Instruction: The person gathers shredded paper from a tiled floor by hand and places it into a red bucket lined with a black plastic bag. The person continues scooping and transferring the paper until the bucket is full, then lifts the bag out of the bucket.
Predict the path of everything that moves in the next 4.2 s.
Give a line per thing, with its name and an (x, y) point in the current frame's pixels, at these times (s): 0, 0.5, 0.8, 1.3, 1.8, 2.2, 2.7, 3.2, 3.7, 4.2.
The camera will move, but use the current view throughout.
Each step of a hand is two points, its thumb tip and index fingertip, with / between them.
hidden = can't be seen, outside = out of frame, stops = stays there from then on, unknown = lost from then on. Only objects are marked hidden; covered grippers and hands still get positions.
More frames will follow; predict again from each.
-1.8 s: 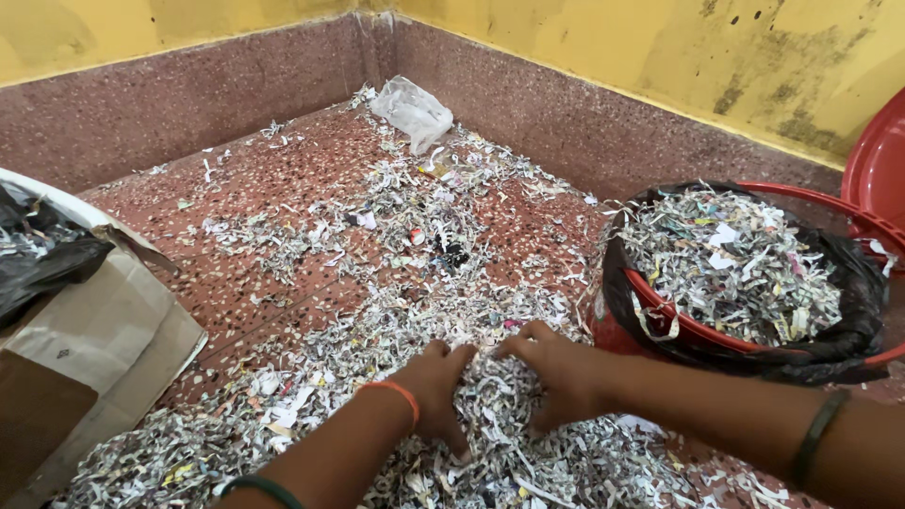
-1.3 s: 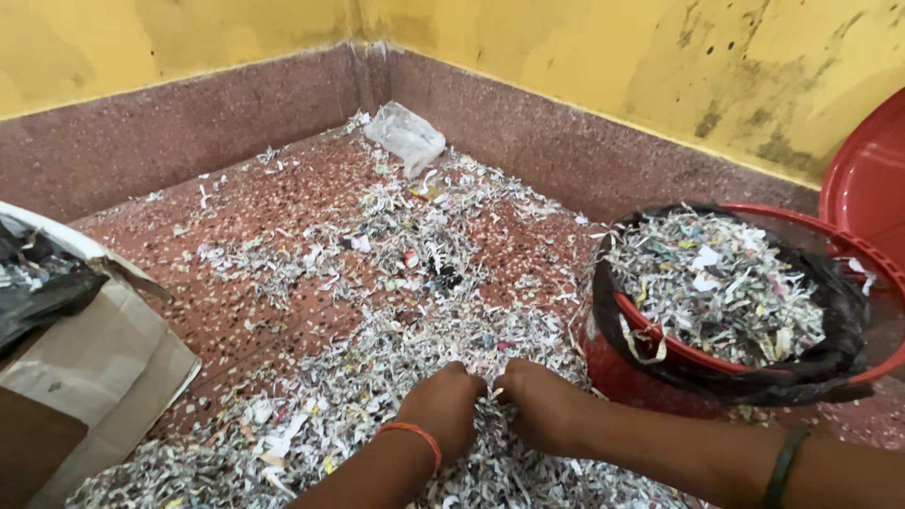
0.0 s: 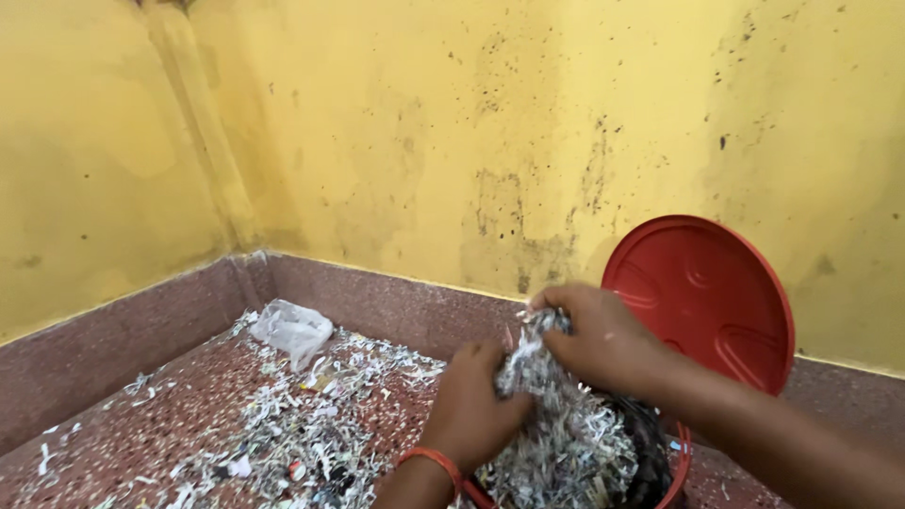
handful of shredded paper: (537, 370) (539, 420) (549, 440) (544, 452) hidden hidden hidden hidden hidden hidden
left hand: (524, 398)/(506, 363) (511, 449)/(513, 410) (526, 470)/(529, 412) (540, 498)/(520, 429) (499, 461)/(491, 422) outside/(422, 453) outside outside outside outside
right hand: (552, 338)/(539, 320) (559, 451)/(544, 386) (563, 481)/(545, 399) (559, 500)/(546, 418) (540, 433)/(524, 372) (449, 494)/(421, 436) outside outside outside outside

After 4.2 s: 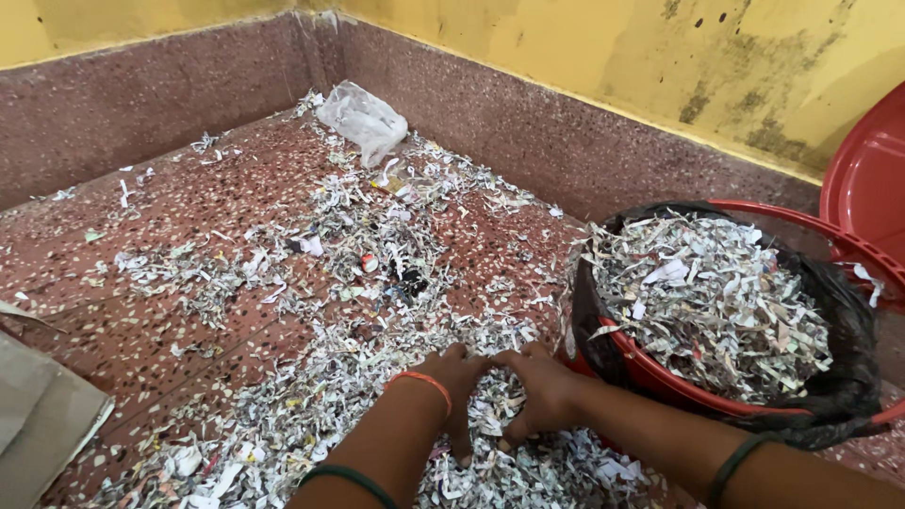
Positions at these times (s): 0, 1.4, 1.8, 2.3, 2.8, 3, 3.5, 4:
handful of shredded paper: (493, 400) (504, 406) (585, 352) (775, 200) (826, 237) (800, 277) (714, 307) (722, 307)
left hand: (459, 463)/(494, 362) (471, 409)/(476, 378) (543, 365)/(531, 333) (724, 220)/(698, 194) (762, 245)/(767, 203) (695, 259)/(702, 230) (687, 360)/(669, 298) (706, 352)/(682, 289)
right hand: (510, 449)/(496, 360) (536, 393)/(525, 375) (620, 337)/(606, 312) (836, 157)/(819, 140) (892, 186)/(888, 169) (859, 235)/(838, 205) (731, 353)/(715, 274) (735, 350)/(722, 264)

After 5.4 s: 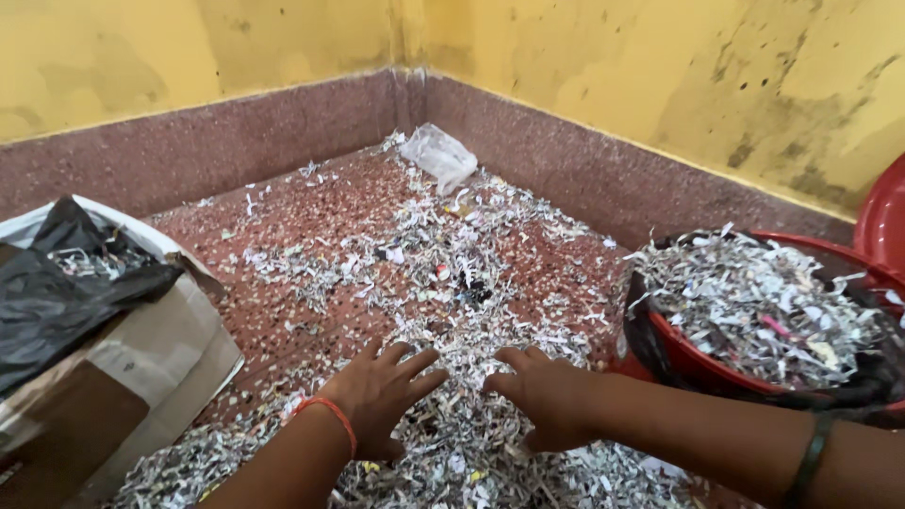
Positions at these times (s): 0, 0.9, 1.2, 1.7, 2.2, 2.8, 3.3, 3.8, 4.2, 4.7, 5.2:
handful of shredded paper: hidden (453, 436) (455, 431) (489, 426) (592, 352) (850, 199) (807, 282) hidden hidden hidden hidden
left hand: (393, 457)/(443, 370) (388, 472)/(435, 410) (415, 450)/(430, 427) (442, 421)/(452, 414) (571, 361)/(578, 328) (820, 214)/(829, 151) (740, 268)/(753, 216) (569, 335)/(608, 276) (487, 406)/(506, 342) (455, 451)/(479, 378) (462, 508)/(489, 409)
right hand: (533, 453)/(486, 388) (493, 477)/(448, 408) (504, 455)/(479, 433) (532, 414)/(516, 409) (628, 340)/(607, 327) (882, 173)/(868, 148) (850, 223)/(847, 203) (652, 319)/(629, 290) (583, 430)/(544, 375) (565, 486)/(523, 414) (553, 505)/(513, 410)

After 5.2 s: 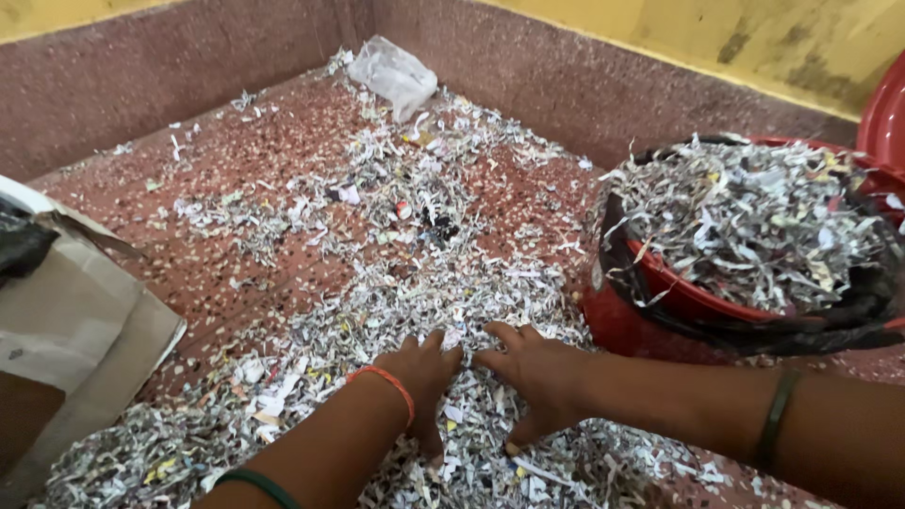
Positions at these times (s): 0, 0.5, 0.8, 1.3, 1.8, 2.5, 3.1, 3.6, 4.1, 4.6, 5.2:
handful of shredded paper: (474, 393) (477, 389) (484, 372) (494, 330) (489, 346) (489, 360) (512, 304) (691, 147) outside (791, 195) (739, 238)
left hand: (427, 464)/(454, 358) (425, 432)/(455, 384) (433, 389)/(439, 386) (437, 338)/(444, 332) (448, 402)/(467, 321) (464, 368)/(465, 361) (453, 319)/(466, 320) (637, 183)/(641, 159) (844, 86)/(827, 66) (765, 225)/(744, 151) (706, 312)/(695, 209)
right hand: (522, 454)/(479, 359) (515, 403)/(486, 384) (517, 369)/(496, 359) (531, 307)/(508, 293) (506, 358)/(493, 312) (538, 356)/(506, 339) (552, 299)/(516, 276) (747, 138)/(694, 110) outside (801, 199)/(791, 137) (751, 294)/(754, 205)

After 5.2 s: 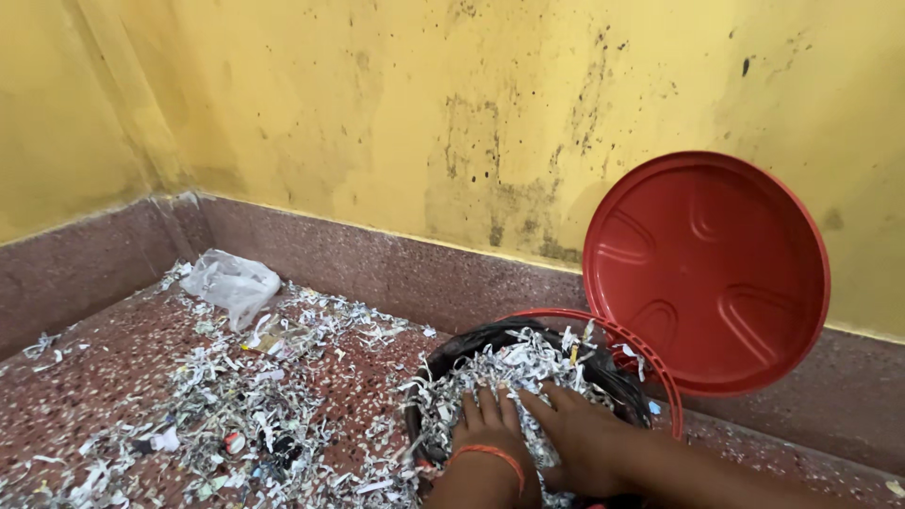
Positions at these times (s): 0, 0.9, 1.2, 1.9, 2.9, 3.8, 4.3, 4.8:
handful of shredded paper: hidden hidden hidden hidden outside outside outside (411, 357)
left hand: (528, 497)/(495, 387) (465, 502)/(455, 400) outside/(346, 468) outside outside outside outside (396, 384)/(391, 349)
right hand: (540, 484)/(525, 386) (491, 457)/(458, 392) outside outside outside outside outside (423, 365)/(413, 333)

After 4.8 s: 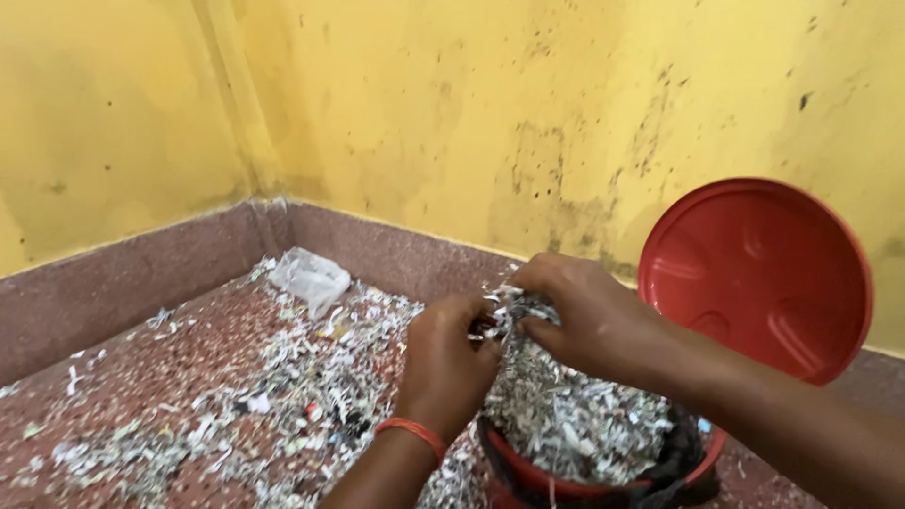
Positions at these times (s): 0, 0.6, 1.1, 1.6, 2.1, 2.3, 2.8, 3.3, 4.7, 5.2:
handful of shredded paper: (512, 322) (562, 368) hidden hidden hidden hidden hidden hidden hidden hidden
left hand: (495, 345)/(493, 318) (501, 370)/(507, 338) (386, 437)/(392, 397) outside/(308, 480) outside outside outside outside outside outside
right hand: (522, 329)/(512, 306) (581, 323)/(578, 310) (444, 421)/(440, 402) outside outside outside outside outside outside outside

